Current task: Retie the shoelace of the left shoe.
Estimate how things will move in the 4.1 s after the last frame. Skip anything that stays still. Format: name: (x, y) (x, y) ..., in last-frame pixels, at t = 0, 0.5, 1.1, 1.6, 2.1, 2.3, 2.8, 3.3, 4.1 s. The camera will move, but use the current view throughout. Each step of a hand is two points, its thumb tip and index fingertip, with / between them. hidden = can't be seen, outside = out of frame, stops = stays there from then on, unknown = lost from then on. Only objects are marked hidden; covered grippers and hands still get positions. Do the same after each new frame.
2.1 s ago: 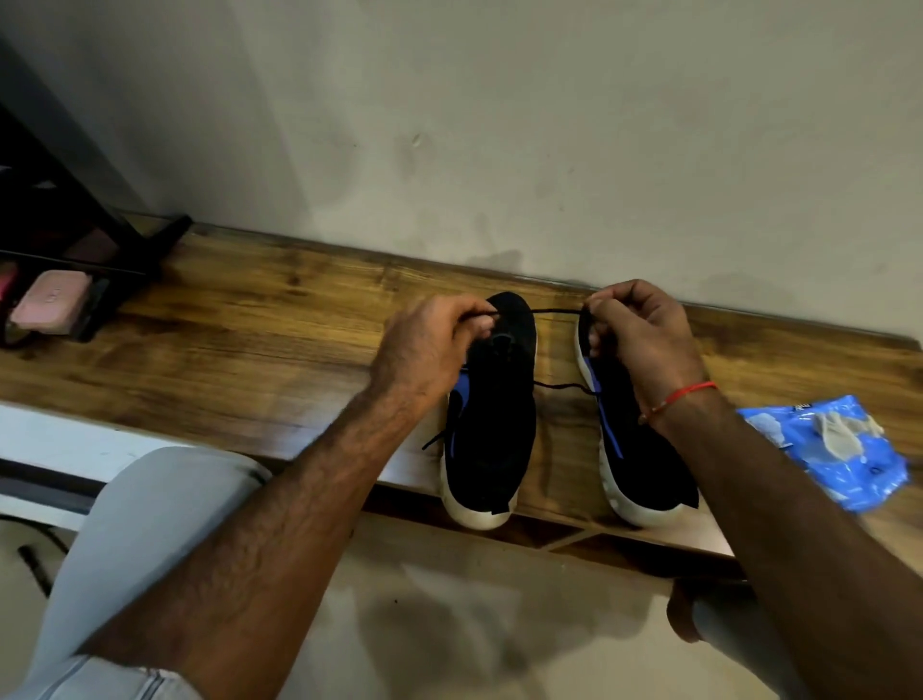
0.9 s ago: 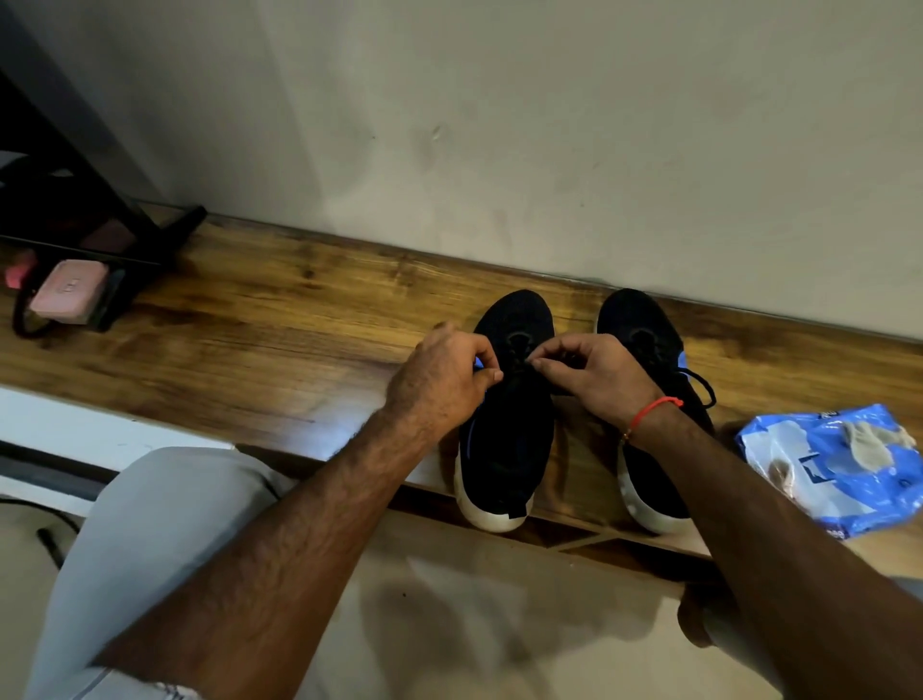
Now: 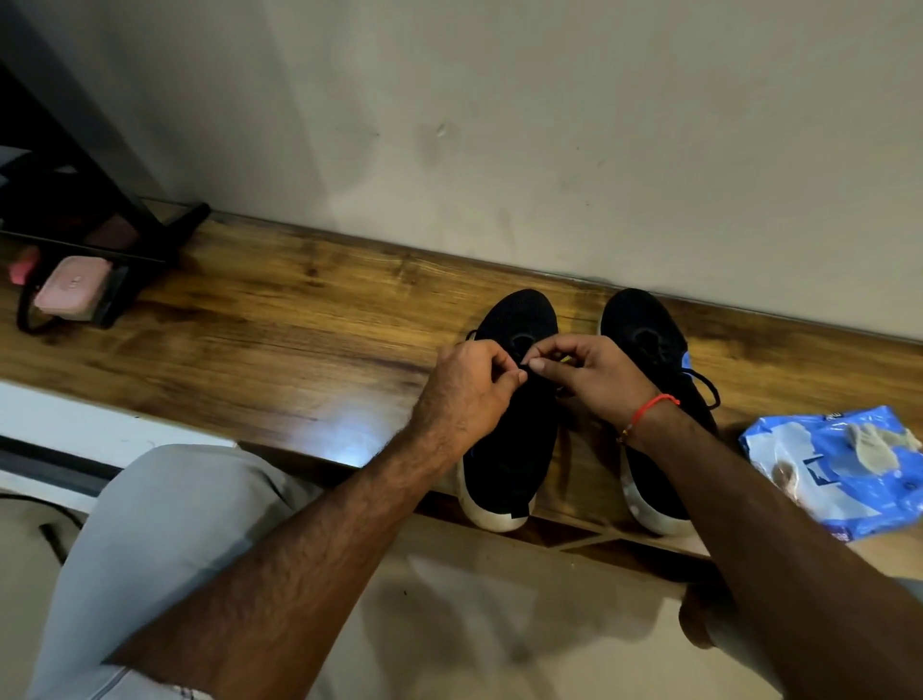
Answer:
left hand: (527, 368)/(519, 372) (436, 283)/(458, 300) (507, 380)/(508, 376) (518, 373)/(510, 377) (516, 364)/(509, 366) (512, 367)/(511, 368) (530, 364)/(519, 365) (516, 381)/(505, 355) (476, 379)/(452, 349)
right hand: (532, 361)/(523, 363) (556, 354)/(548, 352) (549, 361)/(541, 360) (540, 357)/(530, 358) (537, 356)/(527, 360) (536, 355)/(527, 358) (535, 351)/(526, 355) (563, 339)/(560, 345) (580, 320)/(595, 300)

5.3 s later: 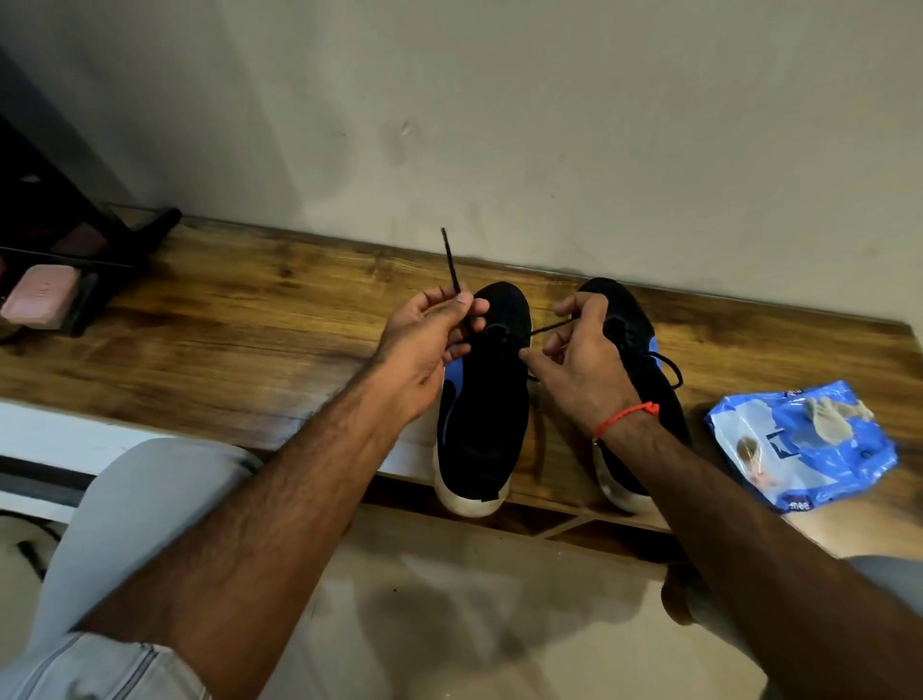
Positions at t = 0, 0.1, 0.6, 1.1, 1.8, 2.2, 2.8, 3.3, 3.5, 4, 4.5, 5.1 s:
black shoelace: (498, 335) (476, 327) (452, 336) (493, 350) (492, 358) (493, 351) (493, 349) (516, 349) (514, 347) (492, 355) (496, 353) (497, 362)
left hand: (468, 297)/(467, 289) (455, 286)/(457, 275) (393, 276)/(392, 264) (480, 335)/(480, 334) (484, 353)/(476, 351) (486, 350)/(487, 346) (477, 343)/(478, 339) (466, 362)/(505, 323) (475, 364)/(505, 333) (480, 346)/(482, 339) (482, 344)/(479, 337) (474, 363)/(470, 351)
right hand: (528, 347)/(559, 308) (537, 345)/(564, 300) (508, 353)/(506, 343) (508, 350)/(506, 349) (504, 348)/(507, 354) (504, 345)/(501, 350) (510, 347)/(508, 350) (561, 324)/(554, 315) (528, 337)/(527, 318) (501, 355)/(507, 356) (517, 354)/(517, 355) (519, 369)/(532, 371)

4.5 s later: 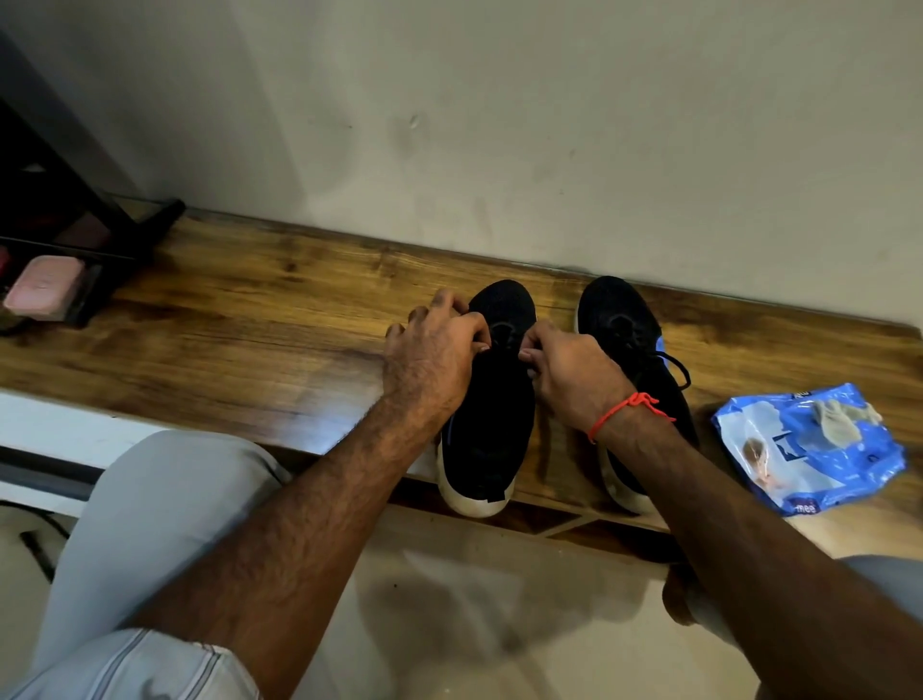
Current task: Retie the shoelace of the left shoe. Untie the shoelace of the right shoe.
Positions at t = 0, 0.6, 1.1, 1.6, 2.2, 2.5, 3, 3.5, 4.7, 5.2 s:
black sneaker with blue patch: (489, 401) (489, 401) (495, 402) (499, 404) (427, 363) (402, 365) (398, 357) stops
black sneaker with blue patch: (639, 382) (639, 382) (639, 382) (639, 382) (631, 412) (582, 425) (563, 421) stops
black shoelace: (503, 351) (504, 360) (419, 333) stops
black shoelace: (642, 351) (642, 351) (642, 351) (642, 351) (642, 351) (642, 351) (642, 351) (610, 393) (630, 370) (602, 370)
left hand: (488, 342)/(485, 335) (479, 361)/(475, 349) (522, 366)/(482, 325) (565, 471)/(519, 350) (454, 421)/(436, 323) (414, 424)/(392, 328) (502, 368)/(515, 331) (559, 388)/(559, 378) (579, 369)/(551, 366) (503, 297)/(516, 312)
right hand: (524, 352)/(524, 353) (525, 367)/(538, 369) (513, 368)/(509, 334) (564, 361)/(550, 333) (599, 428)/(645, 361) (546, 437)/(604, 369) (633, 397)/(614, 364) (584, 386)/(578, 381) (644, 340)/(630, 322) (601, 389)/(579, 368)

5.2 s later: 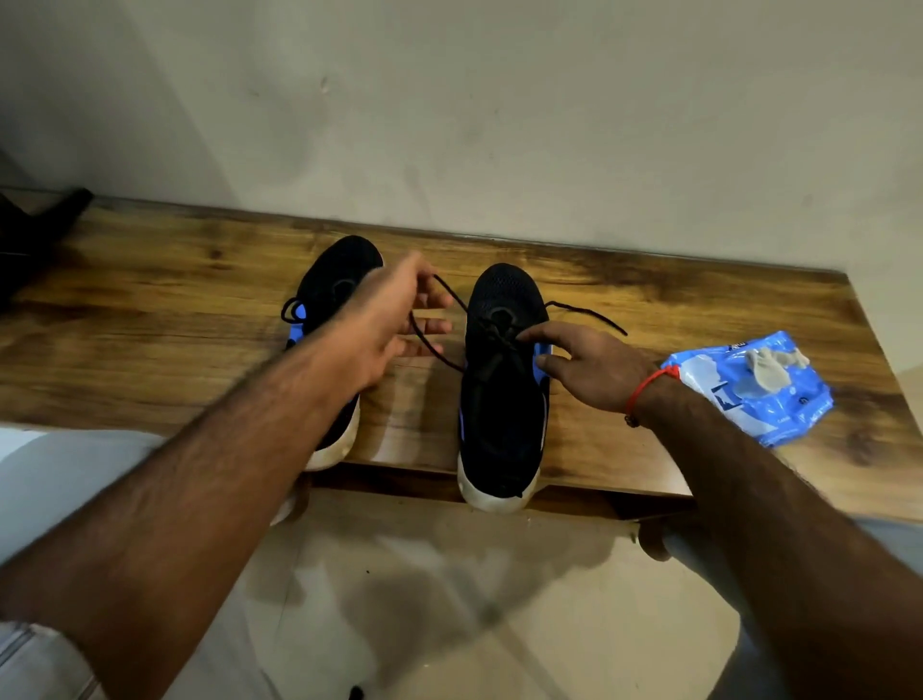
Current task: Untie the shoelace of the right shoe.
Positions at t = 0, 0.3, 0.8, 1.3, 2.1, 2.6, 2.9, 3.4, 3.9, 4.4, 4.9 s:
black shoelace: (483, 326) (501, 331) (495, 340) (498, 330) (497, 327) (487, 320) (484, 323) (497, 330) (491, 332) (497, 338) (488, 331)
left hand: (429, 267)/(442, 282) (441, 292)/(441, 257) (491, 334)/(487, 333) (486, 320)/(493, 294) (498, 312)/(490, 291) (452, 302)/(471, 291) (455, 290)/(456, 307) (447, 259)/(450, 241) (468, 314)/(462, 316) (497, 343)/(490, 335) (435, 299)/(444, 290)
right hand: (541, 356)/(518, 336) (586, 325)/(559, 326) (501, 339)/(503, 337) (509, 335)/(512, 335) (502, 336)/(505, 340) (503, 338)/(505, 343) (508, 337)/(511, 343) (508, 339)/(511, 344) (511, 337)/(513, 342) (504, 331)/(506, 337) (516, 341)/(523, 345)

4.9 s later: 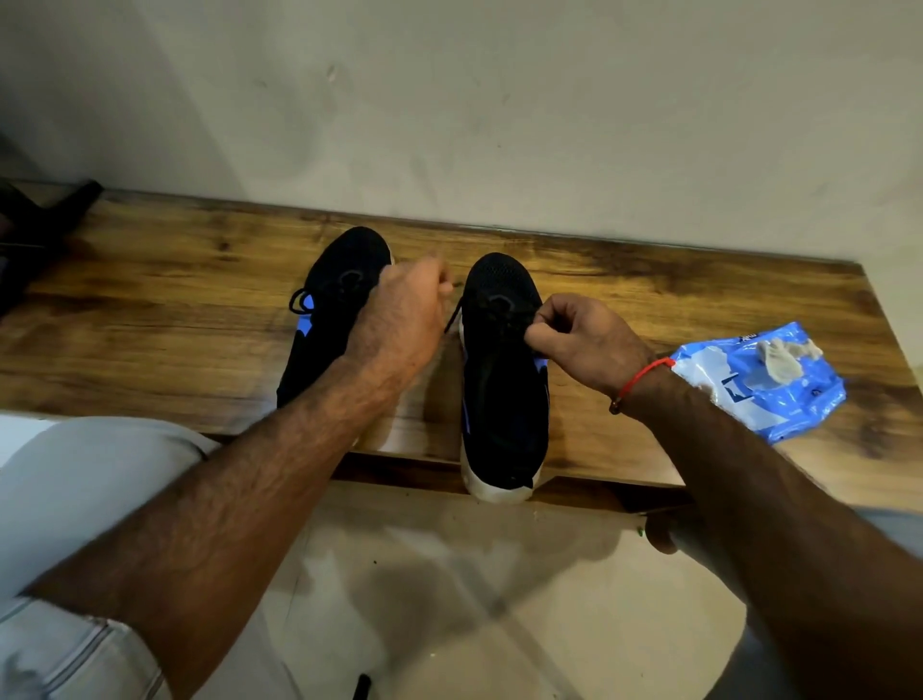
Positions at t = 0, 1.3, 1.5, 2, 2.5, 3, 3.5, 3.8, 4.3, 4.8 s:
black shoelace: (498, 320) (537, 334) (524, 319) (500, 321) (514, 294) (514, 296) (503, 317) (501, 330) (519, 337) (516, 342)
left hand: (443, 289)/(452, 280) (471, 272)/(383, 230) (501, 328)/(490, 326) (472, 318)/(455, 338) (481, 267)/(480, 302) (486, 301)/(445, 229) (487, 334)/(475, 282) (456, 341)/(467, 284) (510, 334)/(507, 326) (513, 344)/(508, 333)
right hand: (524, 331)/(532, 335) (594, 279)/(649, 241) (586, 262)/(615, 238) (530, 318)/(529, 330) (555, 269)/(561, 304) (537, 295)/(565, 253) (519, 336)/(540, 322) (534, 330)/(553, 352) (526, 348)/(558, 358) (512, 348)/(541, 358)

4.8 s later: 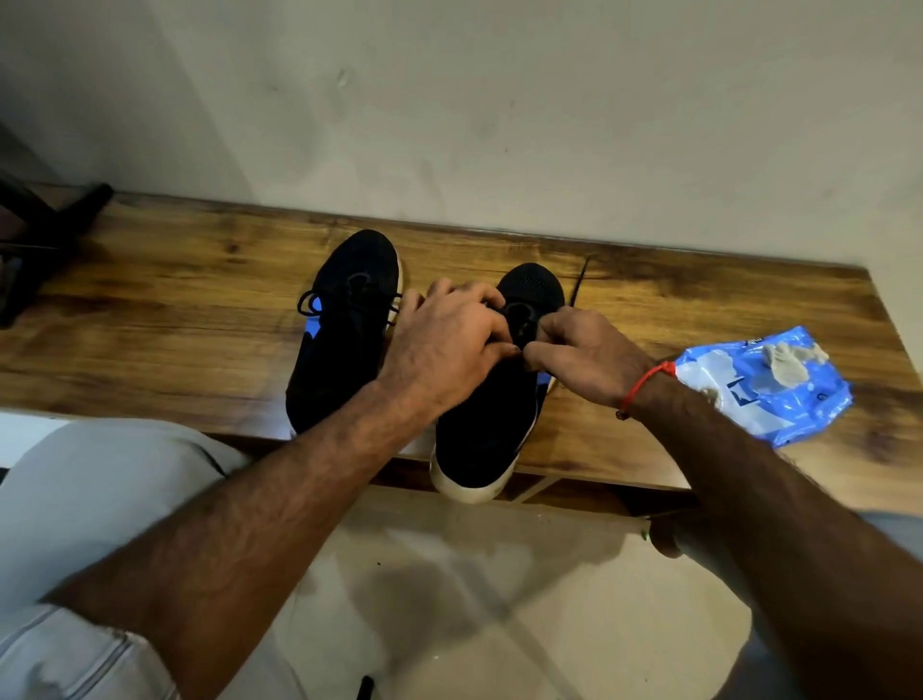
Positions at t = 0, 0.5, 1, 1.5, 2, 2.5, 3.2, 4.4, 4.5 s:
black shoelace: (522, 345) (524, 337) (504, 333) (479, 337) (500, 339) stops
left hand: (519, 347)/(513, 335) (509, 345)/(521, 317) (475, 296)/(487, 247) (446, 276)/(429, 249) (497, 336)/(473, 352) (493, 331)/(482, 330) (489, 335)/(483, 339) (461, 343)/(437, 354) (456, 349)/(428, 352)
right hand: (518, 350)/(547, 361) (519, 351)/(551, 360) (525, 353)/(557, 361) (525, 356)/(556, 365) (506, 356)/(494, 347) (506, 336)/(513, 316) (493, 359)/(507, 324) (538, 341)/(553, 352) (533, 342)/(548, 353)

